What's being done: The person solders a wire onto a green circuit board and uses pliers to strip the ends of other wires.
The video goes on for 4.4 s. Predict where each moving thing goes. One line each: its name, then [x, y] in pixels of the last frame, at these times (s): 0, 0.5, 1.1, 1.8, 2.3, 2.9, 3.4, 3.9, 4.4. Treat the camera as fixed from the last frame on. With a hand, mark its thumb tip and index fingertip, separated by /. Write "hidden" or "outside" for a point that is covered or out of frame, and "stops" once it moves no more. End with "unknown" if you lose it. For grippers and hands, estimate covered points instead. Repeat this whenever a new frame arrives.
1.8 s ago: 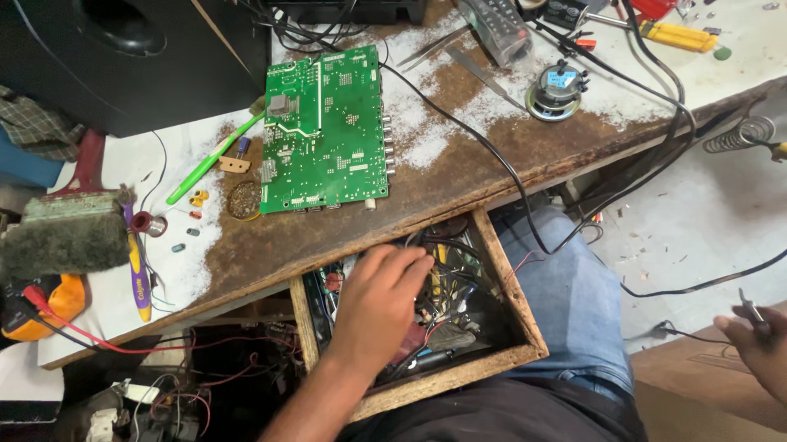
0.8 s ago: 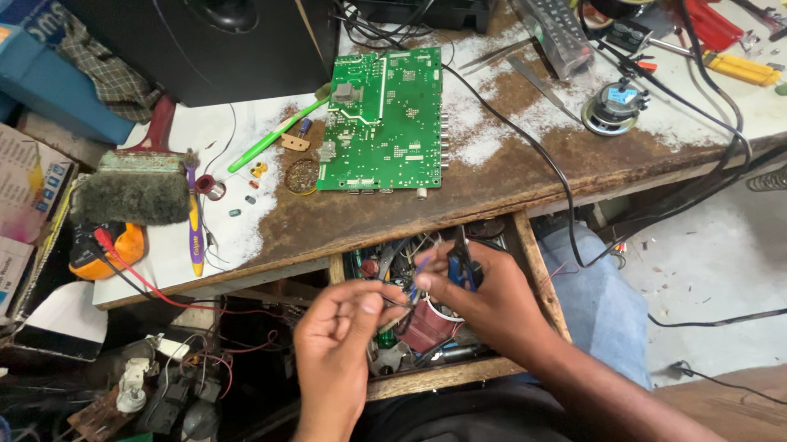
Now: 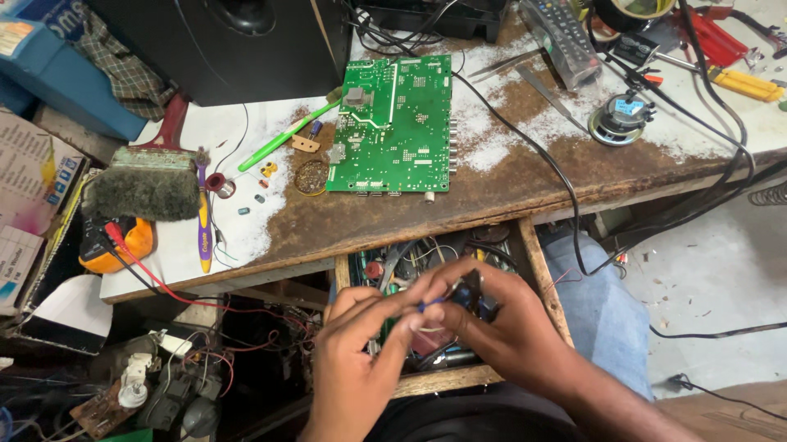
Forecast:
blue-handled wire stripping pliers: [473, 295] [469, 304] [564, 235] [485, 298] [464, 283] [431, 328] [439, 322] [438, 320] [426, 324]
short blue wire: [427, 304] [393, 279] [378, 314] [367, 297] [375, 294] [397, 299] [394, 299] [394, 302] [397, 309]
short cream wire: [424, 328] [415, 295] [501, 214] [451, 270] [458, 271] [466, 272] stops
left hand: [416, 322]/[412, 289] [392, 292]/[391, 273] [388, 349]/[375, 286] [380, 301]/[379, 289] [388, 301]/[391, 284] [395, 306]/[395, 289] [397, 306]/[400, 290] [397, 310]/[400, 294] [398, 316]/[391, 306]
right hand: [429, 315]/[429, 292] [429, 310]/[428, 269] [519, 226]/[539, 213] [448, 310]/[441, 263] [430, 298]/[434, 276] [413, 338]/[403, 338] [412, 328]/[414, 339] [407, 337]/[415, 347] [416, 345]/[418, 329]

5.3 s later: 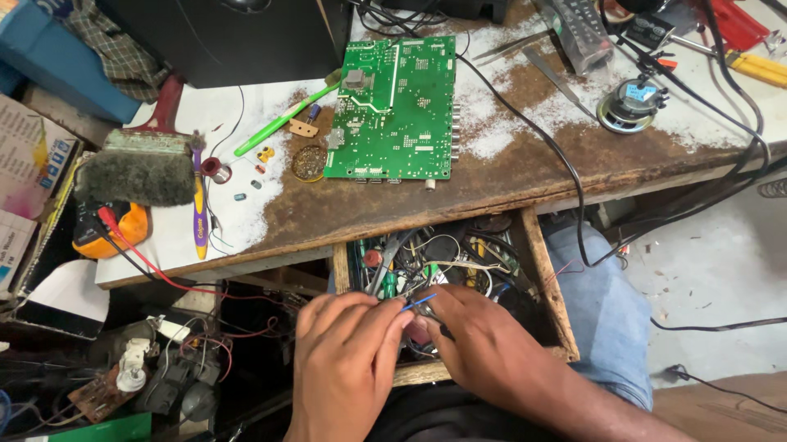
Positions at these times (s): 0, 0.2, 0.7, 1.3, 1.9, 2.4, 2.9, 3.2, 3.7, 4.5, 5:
blue-handled wire stripping pliers: [433, 319] [443, 329] [467, 336] [448, 341] [449, 343] [451, 338] [453, 353] [448, 339] [667, 264] [469, 327] [447, 309]
short blue wire: [418, 303] [417, 314] [426, 329] [422, 329] [429, 335] [423, 330] [418, 335] [425, 321] [383, 321] [415, 325] hidden
left hand: [405, 317]/[398, 304] [401, 329]/[401, 330] [408, 348]/[401, 343] [401, 340]/[404, 325] [405, 345]/[406, 331] [416, 346]/[410, 324] [421, 360]/[411, 352] [426, 346]/[410, 347] [399, 324]/[392, 314] [404, 334]/[415, 330] [415, 384]/[426, 369]
right hand: [429, 334]/[424, 312] [422, 342]/[414, 317] [441, 353]/[429, 319] [425, 353]/[416, 319] [425, 354]/[415, 324] [432, 349]/[417, 318] [422, 376]/[411, 348] [425, 355]/[413, 336] [698, 232]/[695, 193] [446, 345]/[439, 299] [466, 373]/[440, 363]

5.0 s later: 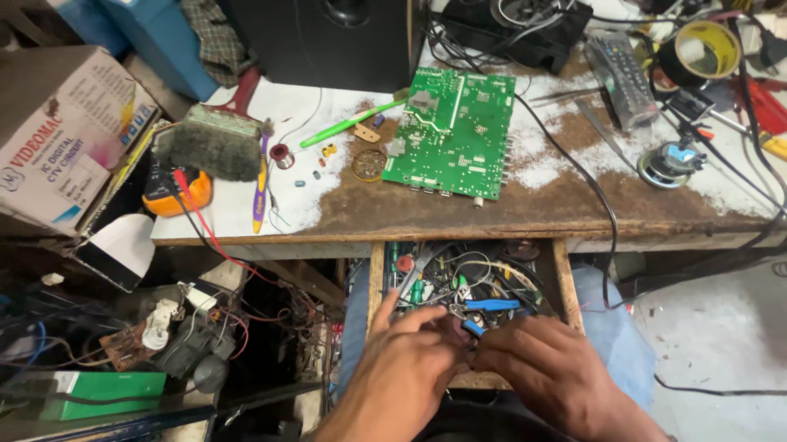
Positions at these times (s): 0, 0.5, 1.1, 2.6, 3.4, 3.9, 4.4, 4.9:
yellow soldering iron: hidden hidden hidden outside outside [679, 237] [654, 178] [760, 157]
small round flux tin: [369, 165] [369, 165] [359, 160] [545, 177] stops
left hand: [451, 372]/[465, 360] [419, 331]/[430, 326] [327, 222]/[319, 207] [544, 147]/[539, 148] [545, 164]/[545, 157] [541, 168]/[538, 169] [538, 170]/[532, 168] [538, 160]/[533, 159]
right hand: [503, 371]/[483, 356] [457, 325]/[441, 305] [349, 161]/[350, 113] outside [743, 268]/[783, 258] [638, 240]/[724, 240] [610, 182]/[670, 156] [730, 194]/[774, 180]

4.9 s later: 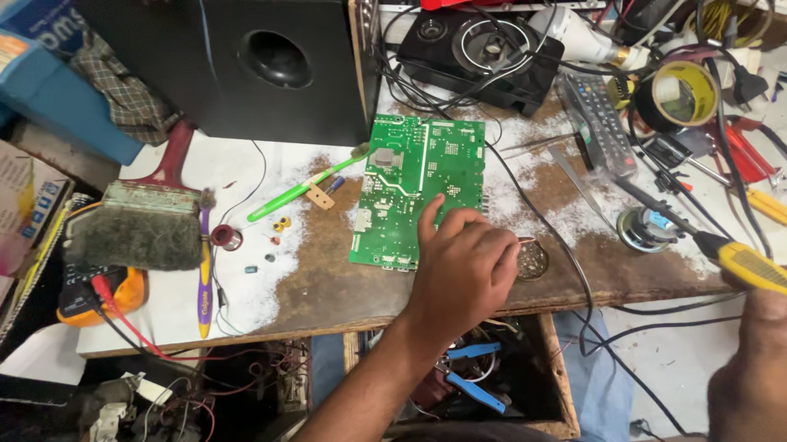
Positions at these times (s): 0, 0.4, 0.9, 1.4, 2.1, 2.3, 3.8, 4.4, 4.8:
green circuit board: [419, 190] [419, 190] [424, 225] [435, 240] stops
yellow soldering iron: [742, 262] [583, 279] [550, 257] [538, 248] [517, 233] [503, 238] [452, 238] [443, 237] [450, 225]
short blue wire: [521, 239] [377, 277] [380, 259] [382, 241] [358, 261] [363, 261] hidden hidden hidden
left hand: [516, 249]/[512, 249] [385, 273]/[384, 267] [384, 335]/[385, 328] [374, 254]/[372, 236] [371, 258]/[367, 254] [372, 258]/[368, 255] [383, 273]/[381, 265] stops
right hand: [713, 297]/[757, 291] [532, 310]/[562, 293] [509, 295]/[535, 280] [690, 235]/[687, 214] [507, 236]/[515, 219] [483, 243]/[505, 224] [451, 245]/[464, 219] [444, 249]/[439, 222] [446, 237]/[457, 204]

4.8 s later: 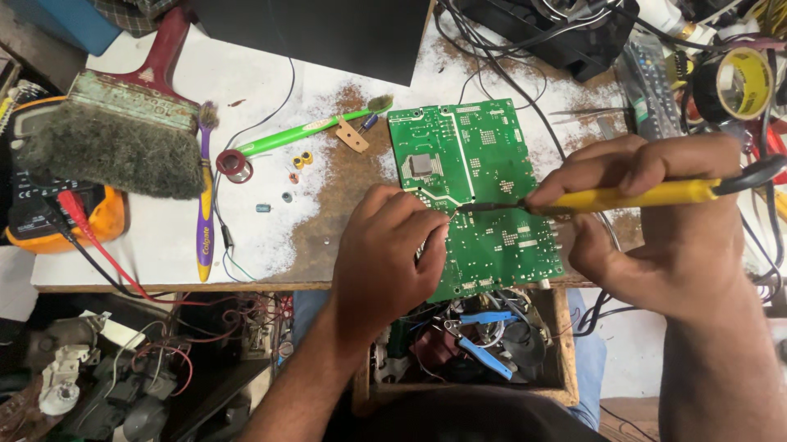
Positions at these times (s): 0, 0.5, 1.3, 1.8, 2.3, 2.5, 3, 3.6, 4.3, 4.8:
yellow soldering iron: [603, 199] [603, 200] [597, 218] [595, 225] [596, 223] [596, 223] [672, 214] outside [768, 383] outside
short blue wire: hidden hidden [420, 249] [420, 248] [421, 246] [420, 246] [426, 250] [433, 256] [657, 425] outside
left hand: [440, 232]/[444, 222] [438, 232]/[441, 222] [440, 230]/[441, 224] [440, 232]/[441, 223] [439, 230]/[440, 224] [440, 230]/[441, 224] [438, 224]/[438, 215] [469, 243]/[472, 230] [624, 436]/outside outside
right hand: [575, 210]/[638, 175] [578, 213]/[644, 179] [569, 224]/[629, 199] [571, 227]/[625, 208] [570, 227]/[632, 205] [569, 228]/[631, 206] [675, 217]/[712, 172] outside [635, 406]/outside outside

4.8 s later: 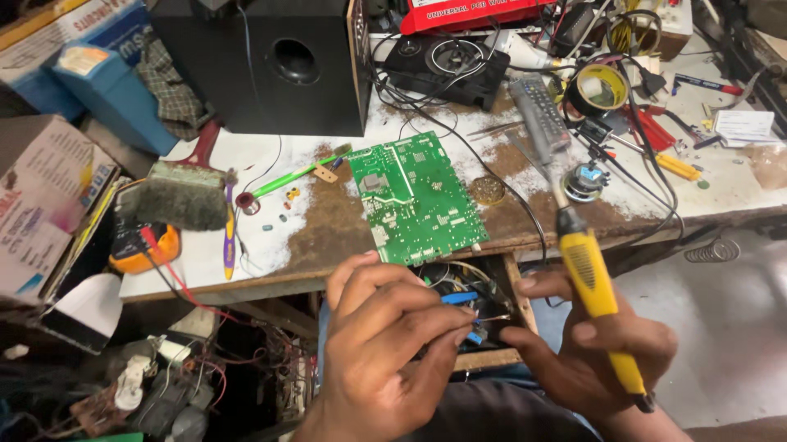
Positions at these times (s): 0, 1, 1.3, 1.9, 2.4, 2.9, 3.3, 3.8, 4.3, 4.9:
yellow soldering iron: [588, 270] [589, 288] [571, 276] [573, 242] [628, 168] [582, 195] [569, 198] [555, 194] [550, 187] [589, 193]
short blue wire: [487, 319] [518, 312] [502, 296] [479, 216] [463, 157] [465, 169] hidden hidden hidden hidden
left hand: [459, 337]/[464, 318] [489, 315]/[501, 299] [475, 274]/[472, 265] [480, 248]/[468, 247] [453, 159]/[454, 162] [453, 174]/[452, 180] [453, 173]/[450, 178] [452, 172]/[448, 180] [455, 171]/[450, 176] [385, 200]/[379, 196]
right hand: [512, 338]/[591, 326] [553, 321]/[567, 298] [541, 311]/[561, 278] [537, 263]/[563, 238] [616, 205]/[625, 190] [578, 202]/[619, 189] [559, 199]/[603, 190] [543, 204]/[563, 183] [539, 199]/[538, 175] [594, 212]/[590, 208]

